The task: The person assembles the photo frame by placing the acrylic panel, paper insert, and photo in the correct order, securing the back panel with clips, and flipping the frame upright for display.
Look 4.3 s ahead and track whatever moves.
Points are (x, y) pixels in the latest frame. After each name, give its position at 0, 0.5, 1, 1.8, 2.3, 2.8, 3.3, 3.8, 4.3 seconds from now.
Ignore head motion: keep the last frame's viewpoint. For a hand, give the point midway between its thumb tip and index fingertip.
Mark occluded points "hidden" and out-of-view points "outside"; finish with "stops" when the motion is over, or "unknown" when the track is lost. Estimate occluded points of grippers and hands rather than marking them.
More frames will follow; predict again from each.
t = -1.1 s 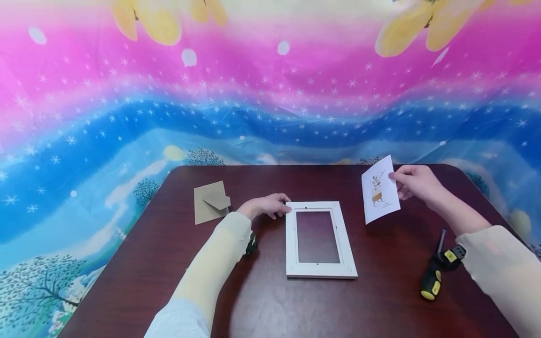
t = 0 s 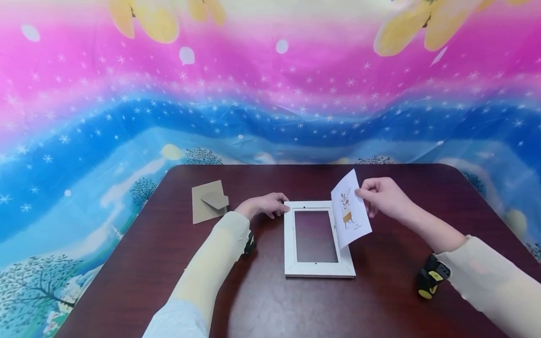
white illustrated photo card: (350, 209) (347, 215) (345, 223) (331, 231) (327, 231) (325, 235) (325, 237) (318, 237) (318, 235)
right hand: (364, 198) (357, 203) (352, 209) (334, 216) (326, 217) (319, 221) (314, 227) (309, 230) (301, 238)

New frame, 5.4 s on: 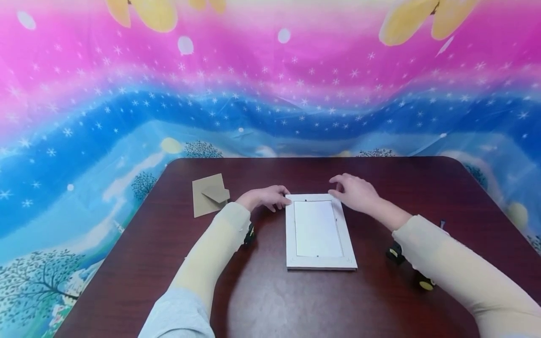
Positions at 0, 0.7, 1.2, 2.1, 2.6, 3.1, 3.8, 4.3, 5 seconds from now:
left hand: (294, 201) (294, 202) (294, 201) (261, 191) (210, 184) (212, 190) (212, 194) (212, 191) (210, 182)

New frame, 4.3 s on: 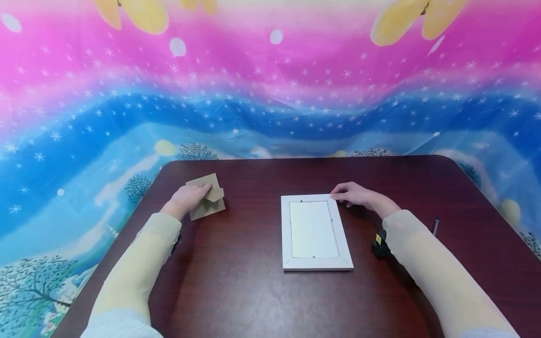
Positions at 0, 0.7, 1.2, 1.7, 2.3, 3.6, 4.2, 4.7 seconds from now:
brown back panel with stand: (205, 196) (206, 190) (221, 185) (247, 186) (280, 189) (313, 223) (314, 228) (314, 229)
left hand: (207, 193) (205, 184) (220, 179) (251, 177) (282, 181) (315, 216) (317, 223) (319, 226)

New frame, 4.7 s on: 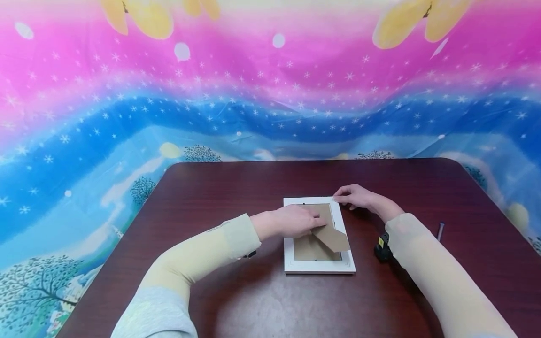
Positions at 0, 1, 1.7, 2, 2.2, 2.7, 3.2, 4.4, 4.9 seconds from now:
black and yellow screwdriver: (440, 232) (440, 232) (440, 232) (440, 232) (440, 232) (440, 232) (440, 232) (440, 232) (434, 264)
left hand: (321, 229) (324, 232) (294, 191) (293, 199) (295, 205) stops
right hand: (336, 200) (336, 200) (336, 200) (336, 200) (336, 200) (337, 200) (355, 198) (437, 261) (437, 263)

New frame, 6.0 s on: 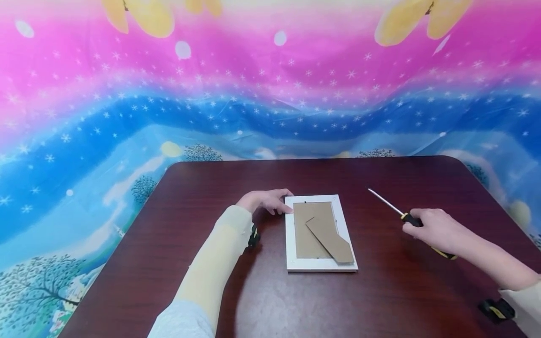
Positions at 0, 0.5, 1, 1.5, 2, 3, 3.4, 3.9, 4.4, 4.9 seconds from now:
black and yellow screwdriver: (414, 223) (402, 224) (399, 239) (388, 242) (385, 243) (386, 243) (385, 242) (379, 239) (382, 237) (375, 214)
right hand: (411, 229) (395, 224) (387, 235) (383, 238) (380, 239) (379, 237) (376, 236) (372, 238) (374, 234) (368, 217)

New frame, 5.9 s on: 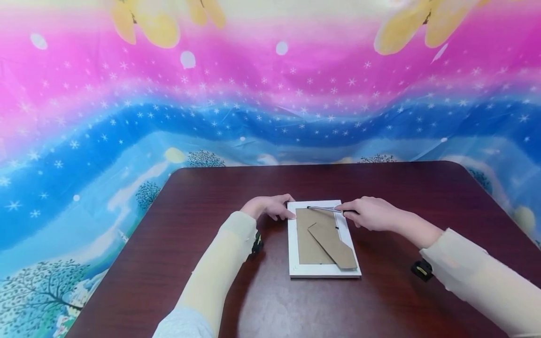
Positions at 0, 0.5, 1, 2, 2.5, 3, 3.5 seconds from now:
black and yellow screwdriver: (352, 213) (353, 212) (353, 213) (349, 226) stops

